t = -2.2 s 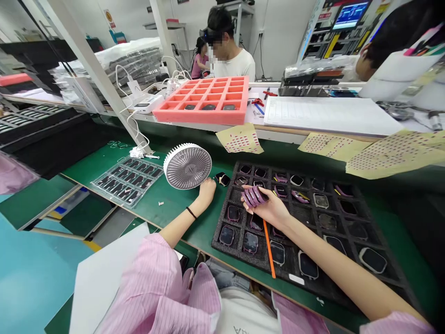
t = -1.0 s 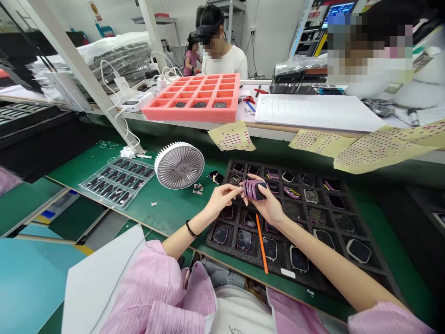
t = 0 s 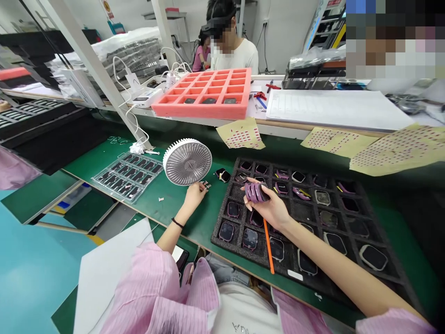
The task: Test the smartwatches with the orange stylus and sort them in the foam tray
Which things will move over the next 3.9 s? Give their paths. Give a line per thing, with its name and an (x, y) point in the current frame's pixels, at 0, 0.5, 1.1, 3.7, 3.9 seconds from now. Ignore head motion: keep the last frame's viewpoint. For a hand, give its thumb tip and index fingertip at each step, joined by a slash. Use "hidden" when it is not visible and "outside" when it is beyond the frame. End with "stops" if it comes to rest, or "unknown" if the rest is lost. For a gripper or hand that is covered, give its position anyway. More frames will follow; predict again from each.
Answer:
stack of purple smartwatches: (255, 192) (262, 193) (269, 191) hidden (254, 193)
left hand: (207, 191)/(207, 191) (255, 190)/(253, 185) (256, 194)/(260, 183) (210, 192)/(213, 184) (202, 190)/(203, 185)
right hand: (259, 186)/(249, 180) (266, 189)/(261, 176) (271, 189)/(269, 174) unknown

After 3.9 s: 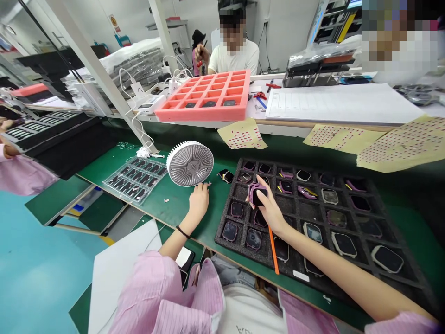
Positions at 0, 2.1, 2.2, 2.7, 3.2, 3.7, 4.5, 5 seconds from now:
stack of purple smartwatches: (257, 193) (272, 188) (272, 190) (267, 189) (268, 189) (265, 189) (292, 191) (298, 201)
left hand: (206, 191)/(207, 186) (266, 199)/(266, 180) (267, 203)/(266, 181) (261, 204)/(256, 179) (265, 212)/(256, 181) (263, 210)/(256, 179) (288, 198)/(299, 182) (299, 212)/(311, 193)
right hand: (258, 191)/(257, 175) (273, 186)/(272, 167) (272, 186)/(270, 168) (270, 183)/(267, 169) (268, 183)/(263, 170) (265, 184)/(263, 169) (288, 192)/(293, 171) (293, 203)/(290, 194)

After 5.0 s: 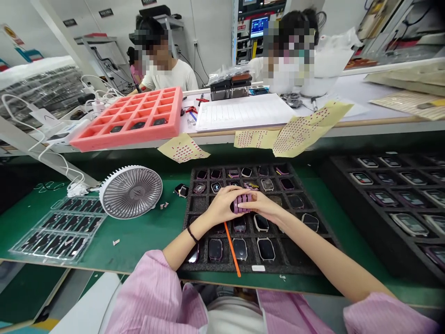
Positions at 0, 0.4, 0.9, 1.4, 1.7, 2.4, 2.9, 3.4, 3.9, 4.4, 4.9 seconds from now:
stack of purple smartwatches: (242, 202) (253, 194) (246, 199) (245, 200) (246, 200) (255, 174) (246, 190) (234, 201) (236, 198) (224, 197) hidden
left hand: (246, 212)/(250, 192) (235, 194)/(230, 179) (226, 195)/(232, 185) (226, 196)/(232, 185) (226, 196)/(231, 185) (204, 204)/(210, 193) (202, 203)/(209, 193) (205, 205)/(211, 192) (243, 209)/(242, 192) (228, 209)/(228, 187) (230, 207)/(227, 200)
right hand: (237, 206)/(235, 198) (246, 192)/(245, 186) (240, 200)/(239, 193) (239, 202)/(238, 194) (239, 202)/(238, 194) (249, 170)/(252, 166) (240, 190)/(240, 183) (228, 205)/(226, 198) (242, 191)/(237, 194) (247, 197)/(243, 190) (290, 196)/(301, 203)

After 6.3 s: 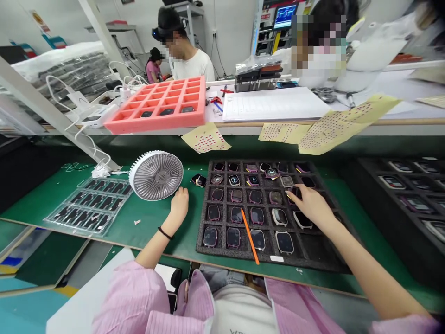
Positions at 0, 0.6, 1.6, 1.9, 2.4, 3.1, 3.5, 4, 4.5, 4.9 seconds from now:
pair of purple smartwatches: (296, 193) (293, 197) (268, 211) (269, 220) (253, 220) (243, 213) (251, 209) (263, 208) (264, 208) (268, 206)
left hand: (180, 197)/(185, 194) (182, 197)/(185, 196) (255, 225)/(261, 225) (255, 230)/(262, 231) (252, 229)/(237, 214) (179, 200)/(181, 195) (191, 201)/(194, 201) (254, 206)/(254, 200) (250, 205)/(252, 204) (251, 211)/(257, 200)
right hand: (287, 191)/(291, 187) (286, 191)/(287, 191) (265, 194)/(253, 192) (256, 203)/(246, 203) (244, 209)/(238, 205) (237, 203)/(232, 197) (249, 201)/(241, 193) (262, 210)/(269, 193) (257, 211)/(274, 192) (262, 207)/(276, 187)

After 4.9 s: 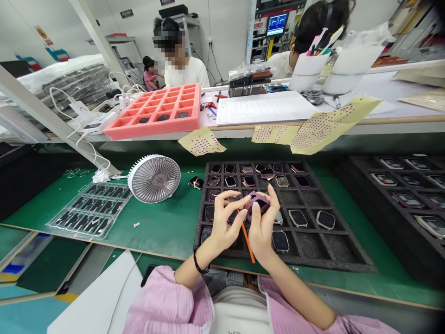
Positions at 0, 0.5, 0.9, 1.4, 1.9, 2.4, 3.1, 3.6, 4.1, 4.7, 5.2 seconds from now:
pair of purple smartwatches: (258, 204) (258, 201) (256, 193) (254, 191) (257, 193) (258, 193) (257, 194) (258, 194) (259, 194) (298, 192) (315, 196)
left hand: (243, 210)/(249, 199) (247, 213)/(253, 199) (249, 201)/(259, 184) (260, 202)/(260, 182) (260, 204)/(263, 183) (261, 209)/(262, 180) (257, 205)/(262, 186) (258, 205)/(262, 186) (258, 205)/(262, 185) (298, 203)/(305, 186) (309, 205)/(319, 188)
right hand: (254, 205)/(267, 186) (258, 200)/(267, 180) (247, 193)/(256, 165) (255, 193)/(245, 186) (255, 198)/(247, 189) (257, 197)/(249, 187) (257, 197)/(248, 188) (256, 197)/(249, 189) (258, 196)/(250, 188) (302, 193)/(288, 186) (318, 197)/(302, 189)

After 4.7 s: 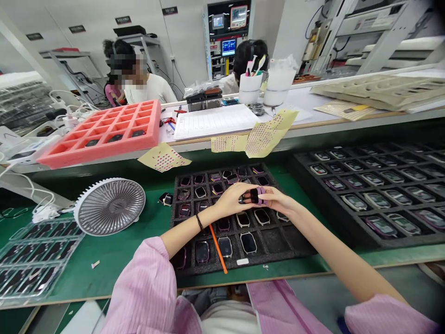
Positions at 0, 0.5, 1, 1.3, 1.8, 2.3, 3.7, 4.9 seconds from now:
orange stylus: (218, 247) (218, 247) (218, 247) (220, 253) (207, 227) (165, 208) (165, 204) (158, 226)
pair of purple smartwatches: (256, 196) (269, 197) (262, 187) hidden hidden hidden hidden hidden
single purple smartwatch: (185, 181) (185, 181) (185, 181) (185, 181) (185, 181) (176, 185) (170, 196) (186, 185)
left hand: (258, 206)/(261, 189) (266, 206)/(271, 190) (255, 205)/(255, 196) (219, 243)/(225, 241) (199, 229)/(203, 229) (162, 208)/(171, 213) (163, 205)/(172, 215) (160, 224)/(159, 233)
right hand: (258, 197)/(248, 192) (270, 198)/(260, 192) (267, 182)/(261, 180) (266, 191)/(262, 190) (191, 183)/(192, 183) (173, 181)/(176, 181) (158, 188)/(167, 195) (196, 178)/(202, 180)

